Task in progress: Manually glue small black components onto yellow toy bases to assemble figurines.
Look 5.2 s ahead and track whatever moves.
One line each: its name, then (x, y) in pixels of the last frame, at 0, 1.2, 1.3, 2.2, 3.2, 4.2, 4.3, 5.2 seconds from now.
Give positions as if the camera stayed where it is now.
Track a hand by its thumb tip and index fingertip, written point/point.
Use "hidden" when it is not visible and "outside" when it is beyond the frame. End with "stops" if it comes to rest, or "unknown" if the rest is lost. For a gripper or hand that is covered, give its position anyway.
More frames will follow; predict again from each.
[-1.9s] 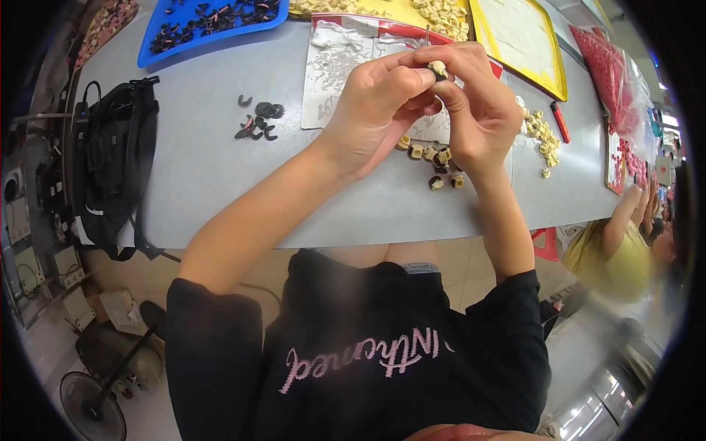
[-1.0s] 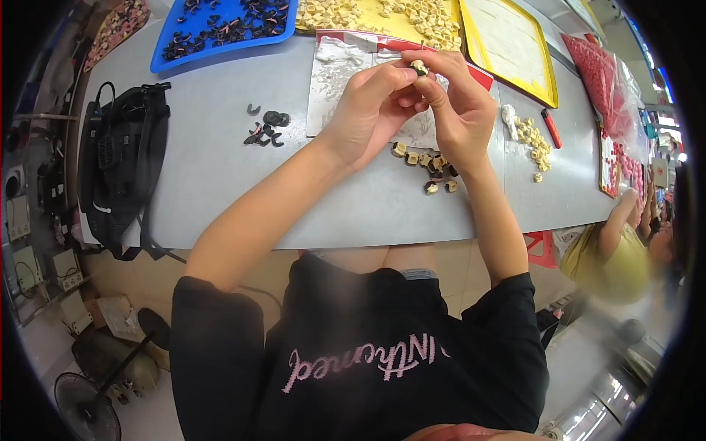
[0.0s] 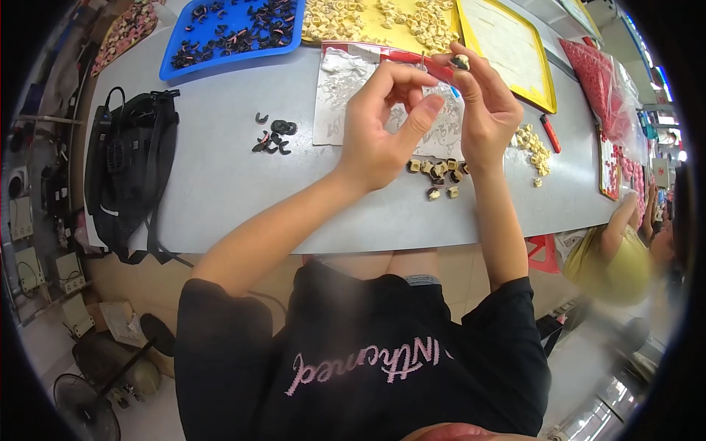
yellow toy figurine with black component: (460, 63) (454, 65) (454, 64) (421, 85) (423, 98) (432, 106) stops
left hand: (441, 105)/(431, 89) (445, 165)/(455, 159) (442, 168)/(455, 159) (419, 92)/(419, 84) (420, 108)/(407, 103) (427, 115)/(408, 110) stops
right hand: (450, 74)/(450, 47) (456, 76)/(452, 52) (455, 77)/(452, 50) (419, 100)/(417, 71) (420, 106)/(420, 81) (432, 106)/(427, 84) (428, 106)/(425, 85) (427, 108)/(425, 85)

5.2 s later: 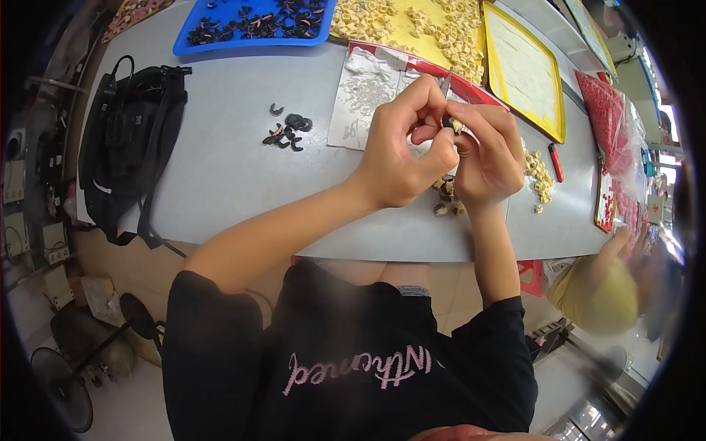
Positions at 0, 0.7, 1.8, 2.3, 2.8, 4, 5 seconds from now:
yellow toy figurine with black component: (453, 125) (471, 129) (475, 122) (481, 114) (462, 179) hidden hidden
left hand: (452, 138)/(434, 124) (452, 134)/(466, 113) (463, 131)/(469, 116) (444, 116)/(450, 91) (428, 82)/(432, 81) unknown
right hand: (450, 126)/(456, 104) (467, 143)/(476, 108) (488, 126)/(485, 116) (490, 120)/(497, 105) (452, 177)/(460, 171) (512, 163)/(515, 162) (466, 142)/(484, 126)

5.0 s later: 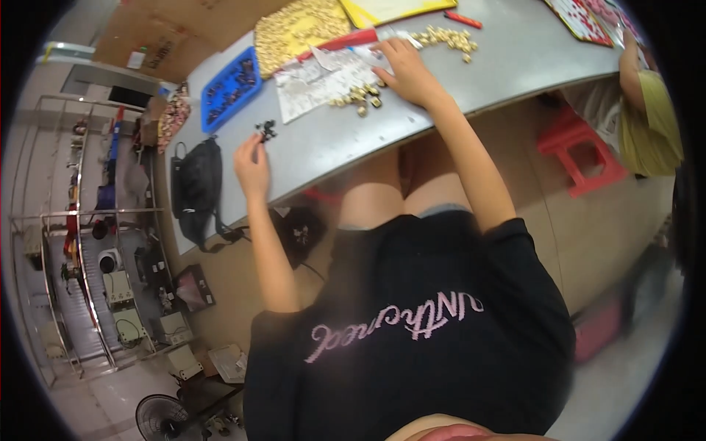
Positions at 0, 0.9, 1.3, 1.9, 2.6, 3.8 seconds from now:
small black C-shaped component: (261, 138) (257, 142) (262, 156) hidden hidden (326, 74)
white glue bottle with blue nozzle: (384, 57) (384, 57) (384, 57) (378, 61) (372, 42) (346, 24)
left hand: (259, 147)/(259, 138) (257, 147)/(255, 139) (262, 160)/(261, 153) (265, 159)/(264, 150) (259, 161)/(255, 155) (330, 79)/(323, 70)
right hand: (376, 69)/(374, 51) (381, 66)/(378, 50) (389, 76)/(387, 60) (385, 73)/(384, 53) (377, 54)/(380, 38) (352, 27)/(351, 18)

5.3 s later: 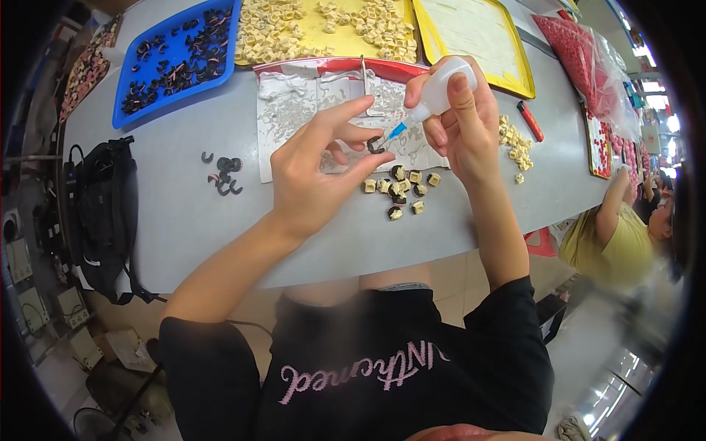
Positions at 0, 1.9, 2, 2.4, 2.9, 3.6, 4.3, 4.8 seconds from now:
white glue bottle with blue nozzle: (443, 88) (441, 91) (440, 91) (440, 91) (445, 88) (453, 83) (442, 118) (436, 133)
right hand: (465, 69)/(435, 76) (463, 70)/(437, 80) (463, 70)/(436, 80) (458, 71)/(434, 80) (464, 69)/(440, 77) (479, 65)/(450, 74) (434, 135)/(446, 114) (502, 117)/(514, 124)

